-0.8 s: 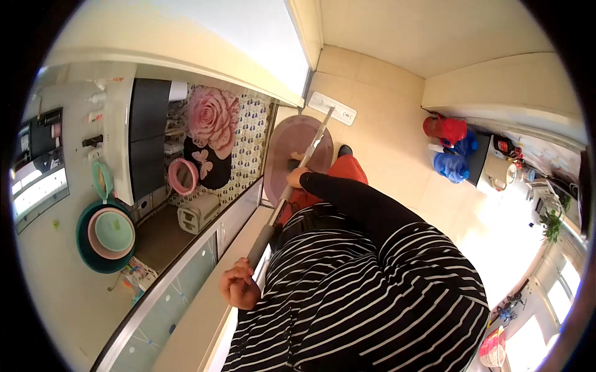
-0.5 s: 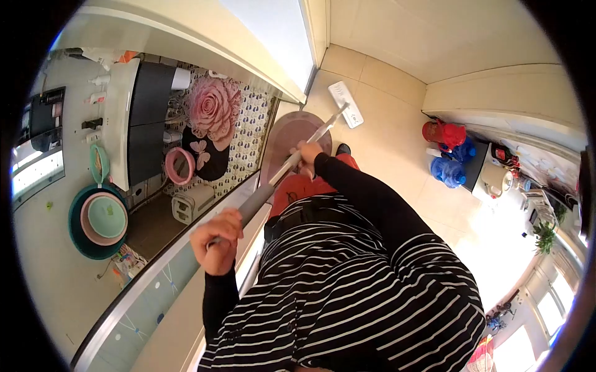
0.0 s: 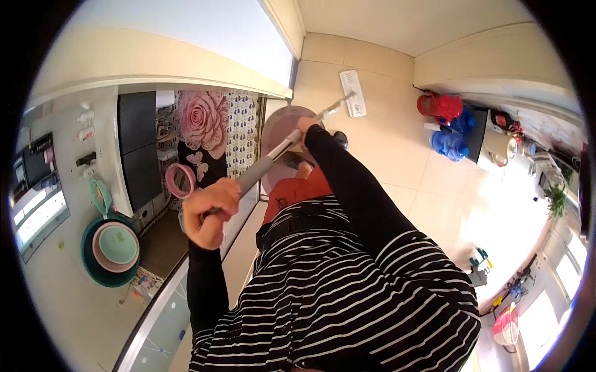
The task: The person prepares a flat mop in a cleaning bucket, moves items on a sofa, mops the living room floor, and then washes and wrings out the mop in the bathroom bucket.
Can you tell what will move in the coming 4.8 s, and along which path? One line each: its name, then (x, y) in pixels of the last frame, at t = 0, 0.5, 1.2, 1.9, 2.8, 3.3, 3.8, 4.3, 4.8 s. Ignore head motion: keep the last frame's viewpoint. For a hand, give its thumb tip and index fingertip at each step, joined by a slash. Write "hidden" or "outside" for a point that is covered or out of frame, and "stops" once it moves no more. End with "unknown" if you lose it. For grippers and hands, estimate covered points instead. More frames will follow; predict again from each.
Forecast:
flat mop with metal handle and white head: (291, 140) (269, 145) (266, 171) (158, 236) (101, 237) (80, 257) (111, 251) (108, 270) (94, 290)
left hand: (226, 220)/(231, 212) (230, 253)/(237, 246) (248, 258)/(226, 230) (60, 318)/(81, 332) (89, 239)/(98, 241) (68, 274)/(73, 274) (63, 293)/(67, 297) (72, 300)/(74, 298) (89, 303)/(91, 302)
right hand: (299, 138)/(299, 132) (268, 128)/(270, 130) (273, 130)/(277, 138) (253, 179)/(241, 156) (136, 214)/(128, 210) (162, 137)/(167, 130) (154, 137)/(159, 135) (136, 215)/(137, 208) (139, 238)/(140, 233)

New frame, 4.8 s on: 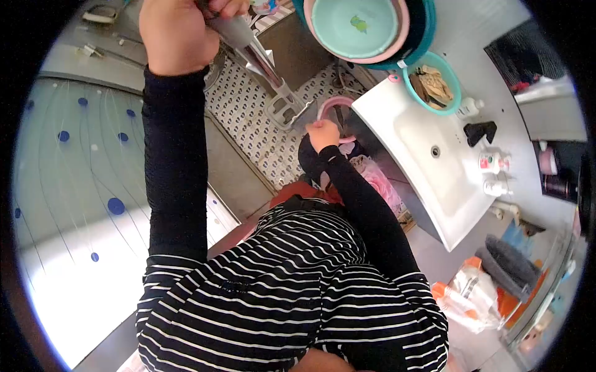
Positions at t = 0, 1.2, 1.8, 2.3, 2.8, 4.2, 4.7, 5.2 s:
flat mop with metal handle and white head: (264, 69) (205, 15) (240, 36) (225, 38) (209, 31) (242, 57) (237, 55) (233, 52)
left hand: outside (233, 15)/(234, 26) (217, 41)/(210, 25) outside outside (226, 10)/(226, 17) unknown
right hand: (310, 125)/(315, 128) outside (226, 41)/(233, 43) (220, 44)/(222, 41) (203, 32)/(205, 28) (238, 58)/(238, 56) unknown

